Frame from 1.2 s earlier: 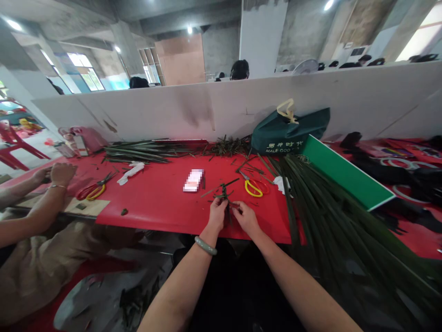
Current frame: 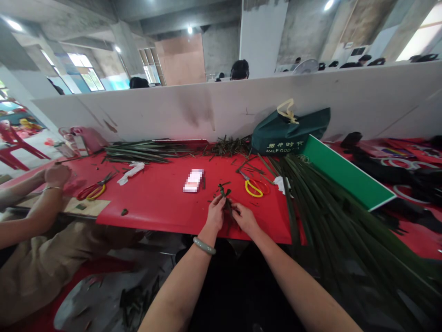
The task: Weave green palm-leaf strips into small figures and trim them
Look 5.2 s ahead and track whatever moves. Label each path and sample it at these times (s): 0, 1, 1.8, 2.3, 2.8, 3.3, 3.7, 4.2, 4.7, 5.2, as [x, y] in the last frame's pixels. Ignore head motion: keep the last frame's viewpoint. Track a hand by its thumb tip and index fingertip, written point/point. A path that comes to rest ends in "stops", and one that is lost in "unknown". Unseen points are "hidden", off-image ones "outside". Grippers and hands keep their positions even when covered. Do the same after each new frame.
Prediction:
woven green palm-leaf figure: [225, 197] [220, 198] [219, 199] [220, 199] [221, 198] [221, 198] [215, 197] [212, 199] [218, 202] [217, 201]
scissors with red and yellow handles: [251, 184] [258, 214] [247, 215] [238, 216] [239, 217] [240, 217] [238, 229] [240, 229] stops
left hand: [225, 199]/[224, 196] [223, 202]/[223, 198] [221, 201]/[221, 198] [221, 203]/[222, 199] [222, 203]/[222, 199] [222, 202]/[222, 199] [213, 198]/[215, 197] [213, 201]/[211, 206] [218, 202]/[220, 202] [218, 203]/[219, 204]
right hand: [233, 211]/[229, 208] [250, 218]/[254, 209] unknown

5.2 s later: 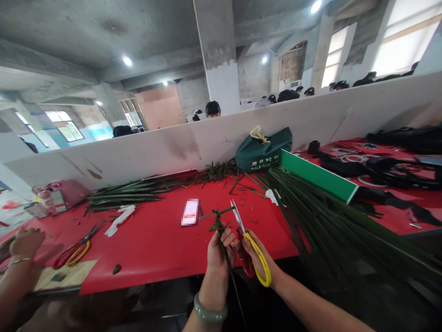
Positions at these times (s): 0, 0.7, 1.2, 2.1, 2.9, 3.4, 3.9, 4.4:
woven green palm-leaf figure: [220, 227] [219, 227] [219, 227] [237, 225] [238, 231] [238, 234] [238, 230] [242, 230]
scissors with red and yellow handles: [249, 245] [254, 227] [251, 221] [254, 215] stops
left hand: [221, 229]/[222, 229] [219, 228]/[219, 234] [218, 227]/[221, 228] [235, 227]/[238, 227] [236, 230]/[233, 225] [235, 234]/[233, 227] [238, 232]/[232, 223] [237, 232]/[233, 222]
right hand: [243, 238]/[241, 237] [245, 223]/[246, 218] [250, 223]/[251, 210] [241, 215]/[240, 215] [240, 228]/[237, 231] [240, 228]/[238, 232] [242, 226]/[240, 229] [245, 222]/[245, 224]

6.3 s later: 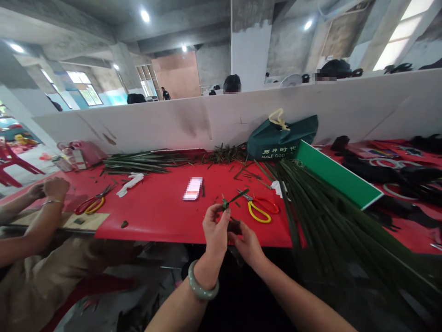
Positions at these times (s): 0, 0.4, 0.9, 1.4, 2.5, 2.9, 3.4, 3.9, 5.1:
woven green palm-leaf figure: [227, 209] [235, 211] [238, 216] [230, 218] [235, 221] [235, 218] [221, 211] [225, 215] [228, 224]
left hand: [227, 210]/[223, 207] [225, 211]/[224, 208] [229, 215]/[223, 202] [233, 219]/[229, 204] [240, 226]/[235, 213] [241, 224]/[236, 213] [224, 207]/[218, 200] [228, 213]/[222, 202] [230, 220]/[226, 215]
right hand: [228, 234]/[226, 223] [232, 224]/[230, 225] [237, 231]/[235, 234] [231, 241]/[229, 246] [240, 215]/[237, 215] [242, 213]/[240, 211] [225, 245]/[223, 244] [236, 241]/[235, 247] [226, 260]/[226, 267]

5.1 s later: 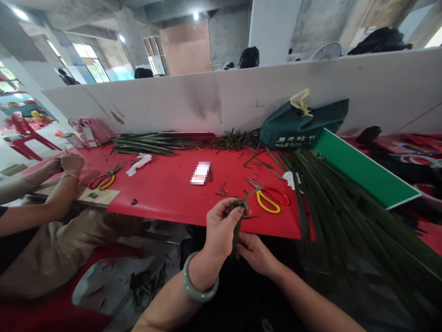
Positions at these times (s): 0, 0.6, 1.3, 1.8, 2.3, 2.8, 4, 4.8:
woven green palm-leaf figure: [239, 211] [234, 205] [234, 207] [231, 208] [232, 208] [234, 209] [234, 209] [237, 212]
scissors with red and yellow handles: [266, 195] [263, 193] [273, 202] [286, 213] [289, 218] [294, 225] [295, 226] [296, 232]
left hand: [242, 208]/[239, 202] [233, 198]/[231, 194] [235, 200]/[231, 196] [234, 203]/[232, 198] [237, 207]/[235, 201] [239, 211]/[237, 205] [236, 209]/[234, 202] [239, 215]/[237, 208]
right hand: [233, 245]/[233, 252] [264, 198]/[264, 193] unknown

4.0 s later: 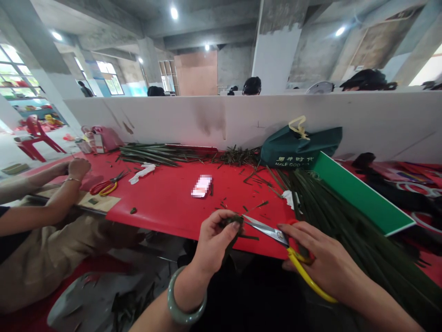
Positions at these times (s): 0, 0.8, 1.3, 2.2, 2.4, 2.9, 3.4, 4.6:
woven green palm-leaf figure: [235, 224] [238, 228] [232, 226] [243, 228] [243, 224] [243, 225] [254, 232] [274, 256]
scissors with red and yellow handles: [293, 245] [294, 251] [293, 226] [272, 217] stops
left hand: [237, 224]/[236, 217] [239, 230]/[239, 224] [234, 223]/[232, 215] [243, 220]/[244, 214] [241, 220]/[234, 201] [248, 226]/[249, 225] [255, 234]/[256, 236] [276, 262]/[281, 268]
right hand: [284, 258]/[278, 227] [287, 263]/[277, 233] [285, 230]/[286, 212] [238, 246]/[233, 239] [240, 234]/[236, 230] [244, 246]/[241, 243] [267, 224]/[265, 223] [273, 245]/[262, 249]

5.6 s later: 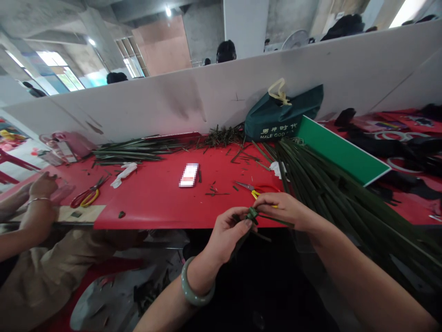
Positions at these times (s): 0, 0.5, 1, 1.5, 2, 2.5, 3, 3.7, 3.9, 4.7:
woven green palm-leaf figure: [251, 218] [250, 215] [242, 214] [243, 214] [242, 215] [249, 221] [247, 225] [222, 180] [224, 173] [230, 158]
left hand: [252, 222]/[251, 212] [249, 217]/[247, 211] [239, 213]/[241, 210] [240, 214]/[239, 210] [241, 217]/[240, 214] [248, 227]/[250, 223] [245, 230]/[246, 227] [223, 173]/[216, 173] [223, 161]/[219, 163] [228, 158]/[228, 157]
right hand: [260, 206]/[256, 210] [255, 215]/[251, 216] [249, 216]/[246, 217] [249, 217]/[247, 218] [248, 214]/[247, 215] [251, 217]/[254, 223] [248, 223]/[253, 227] [236, 189]/[235, 191] [226, 190]/[226, 191] [230, 169]/[229, 170]

